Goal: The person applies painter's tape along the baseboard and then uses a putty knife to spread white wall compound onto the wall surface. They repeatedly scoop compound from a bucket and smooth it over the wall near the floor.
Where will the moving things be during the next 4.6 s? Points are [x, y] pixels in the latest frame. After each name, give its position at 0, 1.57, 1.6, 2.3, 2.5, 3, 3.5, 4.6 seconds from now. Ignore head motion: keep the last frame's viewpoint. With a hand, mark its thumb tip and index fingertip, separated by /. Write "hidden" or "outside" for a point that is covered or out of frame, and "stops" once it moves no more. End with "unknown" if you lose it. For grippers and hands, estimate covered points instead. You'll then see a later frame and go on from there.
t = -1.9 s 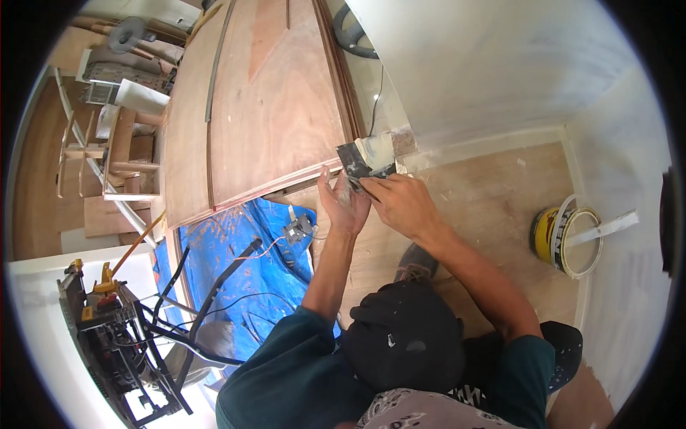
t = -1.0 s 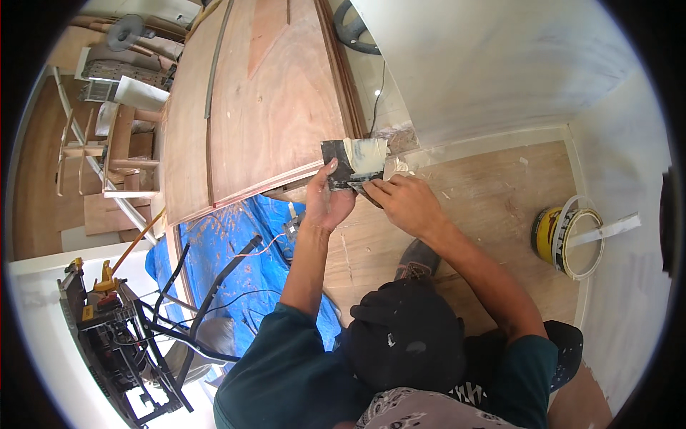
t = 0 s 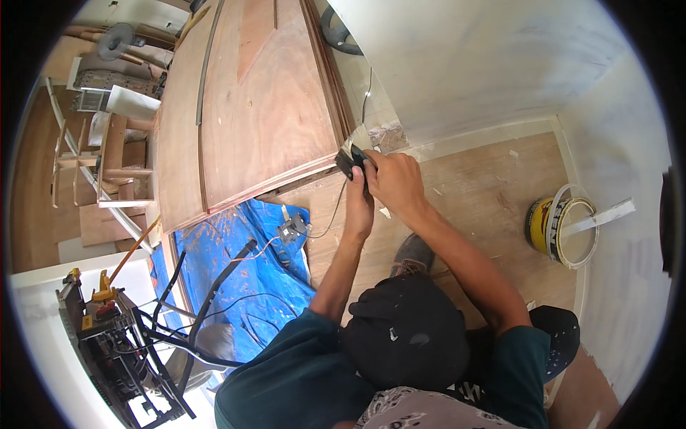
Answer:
dark putty-speckled scraper plate: [354, 157] [340, 152] [336, 154] [330, 162] [336, 161] [333, 157] [332, 157] [341, 168]
blue-grey steel scraper with black grip: [363, 160] [363, 173] [361, 174] [349, 177] [353, 170] [360, 179] [354, 171] [368, 177]
left hand: [353, 169]/[370, 159] [341, 165]/[348, 157] [340, 164]/[349, 159] [315, 168]/[344, 153] [334, 166]/[360, 157] [340, 156]/[349, 151] [337, 158]/[349, 154] [347, 168]/[354, 159]
right hand: [367, 164]/[368, 160] [370, 181]/[366, 172] [369, 181]/[363, 171] [360, 188]/[360, 182] [358, 176]/[358, 167] [375, 190]/[369, 180] [368, 187]/[365, 178] [378, 186]/[374, 176]

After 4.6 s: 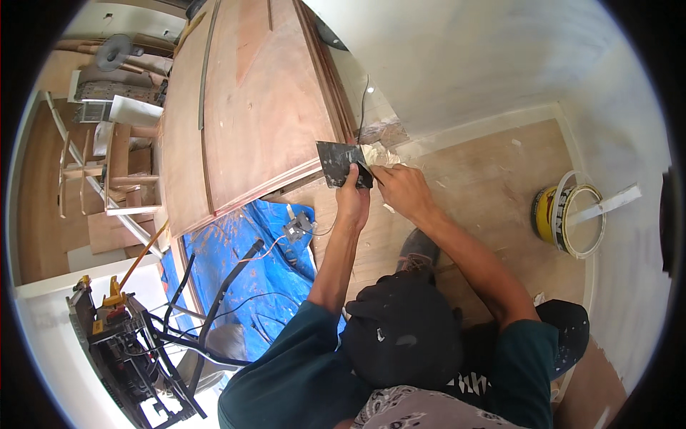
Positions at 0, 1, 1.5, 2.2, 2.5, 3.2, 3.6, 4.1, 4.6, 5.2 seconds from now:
dark putty-speckled scraper plate: [343, 164] [343, 171] [347, 176] [353, 181] [346, 173] [362, 181] [346, 168] [357, 173] [348, 181] [343, 167]
blue-grey steel scraper with black grip: [370, 172] [377, 171] [387, 174] [390, 153] [382, 150] [383, 218] [378, 194] [388, 211] [377, 180] [388, 196]
left hand: [349, 164]/[356, 154] [353, 174]/[351, 161] [349, 172]/[358, 173] [337, 165]/[355, 172] [350, 162]/[336, 164] [379, 180]/[352, 166] [358, 160]/[335, 163] [376, 174]/[350, 160] [349, 172]/[344, 171] [354, 162]/[333, 162]
right hand: [381, 181]/[376, 171] [382, 174]/[379, 161] [388, 179]/[382, 167] [395, 150]/[397, 143] [378, 165]/[378, 156] [373, 208]/[382, 206] [373, 179]/[381, 174] [379, 194]/[386, 189] [377, 188]/[372, 176] [378, 174]/[373, 159]

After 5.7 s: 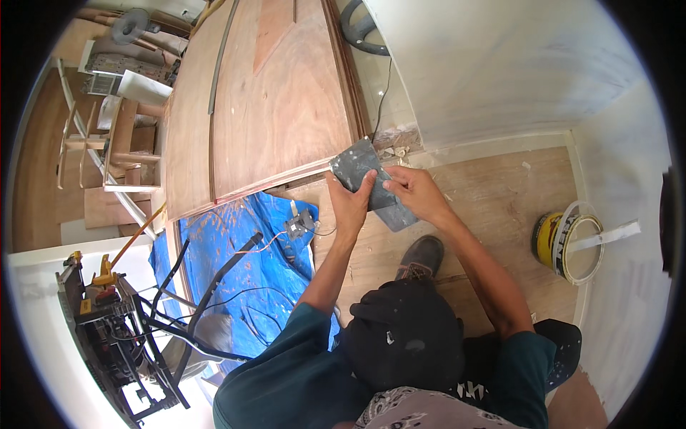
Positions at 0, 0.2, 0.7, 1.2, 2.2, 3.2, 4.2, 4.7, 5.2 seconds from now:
dark putty-speckled scraper plate: [362, 174] [365, 174] [363, 184] [356, 178] [355, 169] [350, 175] [373, 242] [381, 232] [395, 216]
blue-grey steel scraper with black grip: [399, 209] [408, 209] [405, 181] [398, 174] [402, 180] [393, 213] [408, 177] [549, 171] [547, 155]
left hand: [374, 171]/[351, 166] [375, 171]/[352, 163] [365, 175]/[352, 174] [358, 172]/[343, 171] [368, 167]/[344, 161] [350, 173]/[337, 163] [369, 231]/[359, 230] [376, 225]/[367, 220] [392, 208]/[379, 205]
right hand: [385, 186]/[383, 174] [392, 192]/[391, 183] [405, 160]/[396, 161] [390, 178]/[392, 164] [393, 181]/[388, 165] [396, 206]/[394, 199] [408, 183]/[410, 182] [548, 180]/[549, 176] [545, 165]/[546, 156]

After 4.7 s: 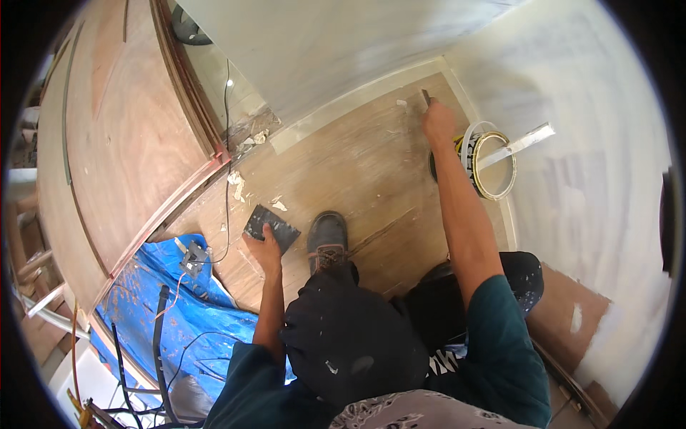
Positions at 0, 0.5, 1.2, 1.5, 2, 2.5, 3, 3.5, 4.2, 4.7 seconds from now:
dark putty-speckled scraper plate: [272, 230] [279, 209] [295, 207] [269, 161] [261, 216] [267, 282] [269, 295] [233, 221] [484, 212] [452, 212]
blue-grey steel scraper with black grip: [427, 101] [420, 86] [344, 124] [418, 119] [328, 154] [246, 171] [313, 182] [278, 170] [532, 263] [502, 302]
left hand: [265, 225]/[253, 224] [272, 202]/[257, 204] [273, 184]/[276, 189] [259, 144]/[257, 139] [251, 192]/[255, 195] [253, 270]/[261, 271] [251, 273]/[262, 269] [243, 188]/[254, 183] [521, 189]/[510, 193] [471, 184]/[464, 187]
right hand: [427, 109]/[428, 106] [421, 97]/[419, 87] [354, 127]/[355, 123] [422, 127]/[422, 122] [336, 170]/[336, 159] [262, 173]/[258, 168] [317, 189]/[322, 186] [284, 177]/[283, 175] [532, 267]/[549, 247] [523, 265]/[514, 277]

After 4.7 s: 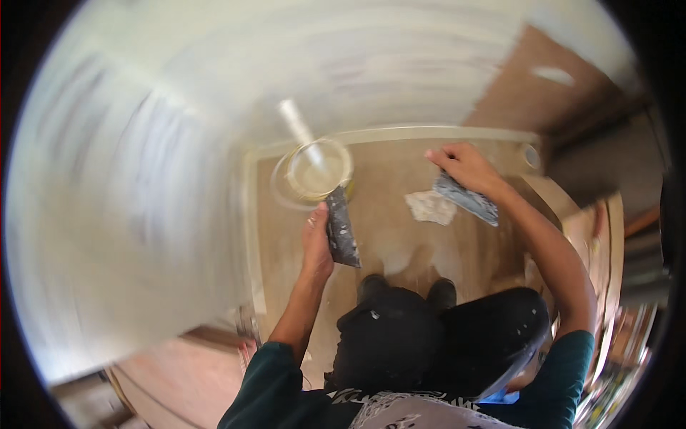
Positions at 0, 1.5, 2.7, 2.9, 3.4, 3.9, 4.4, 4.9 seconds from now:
dark putty-speckled scraper plate: [341, 227] [292, 215] [300, 216] [303, 214] [299, 210] [305, 181] [308, 177] [314, 175]
blue-grey steel scraper with black grip: [466, 197] [365, 158] [362, 148] [376, 149] [386, 136] [408, 96] [385, 128] [364, 157]
long white stirring stick: [304, 137] [327, 148] [323, 137] [337, 139] [341, 113] [341, 71] [332, 86] [323, 106]
left hand: [316, 205]/[327, 204] [270, 213]/[286, 203] [280, 214]/[290, 200] [282, 212]/[293, 197] [281, 213]/[285, 206] [297, 181]/[302, 179] [302, 179]/[306, 179] [304, 179]/[310, 180]
right hand: [429, 159]/[446, 169] [326, 165]/[322, 155] [318, 155]/[326, 142] [330, 156]/[347, 142] [332, 112]/[343, 112] [328, 59]/[345, 51] [312, 97]/[332, 86] [296, 128]/[307, 117]

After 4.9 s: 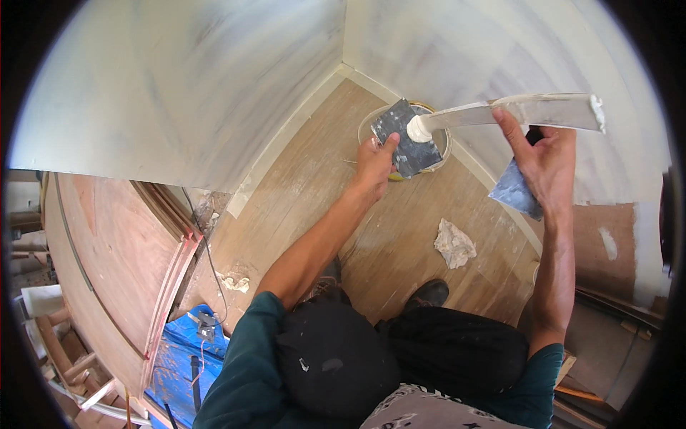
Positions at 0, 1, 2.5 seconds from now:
dark putty-speckled scraper plate: [406, 138] [382, 129] [524, 116]
blue-grey steel scraper with black grip: [518, 187] [474, 189] [585, 164]
long white stirring stick: [507, 112] [458, 117] hidden
left hand: [396, 134]/[397, 138] [369, 116]/[376, 114] [528, 86]/[527, 90]
right hand: [499, 108]/[502, 107] [456, 145]/[454, 175] [573, 182]/[588, 151]

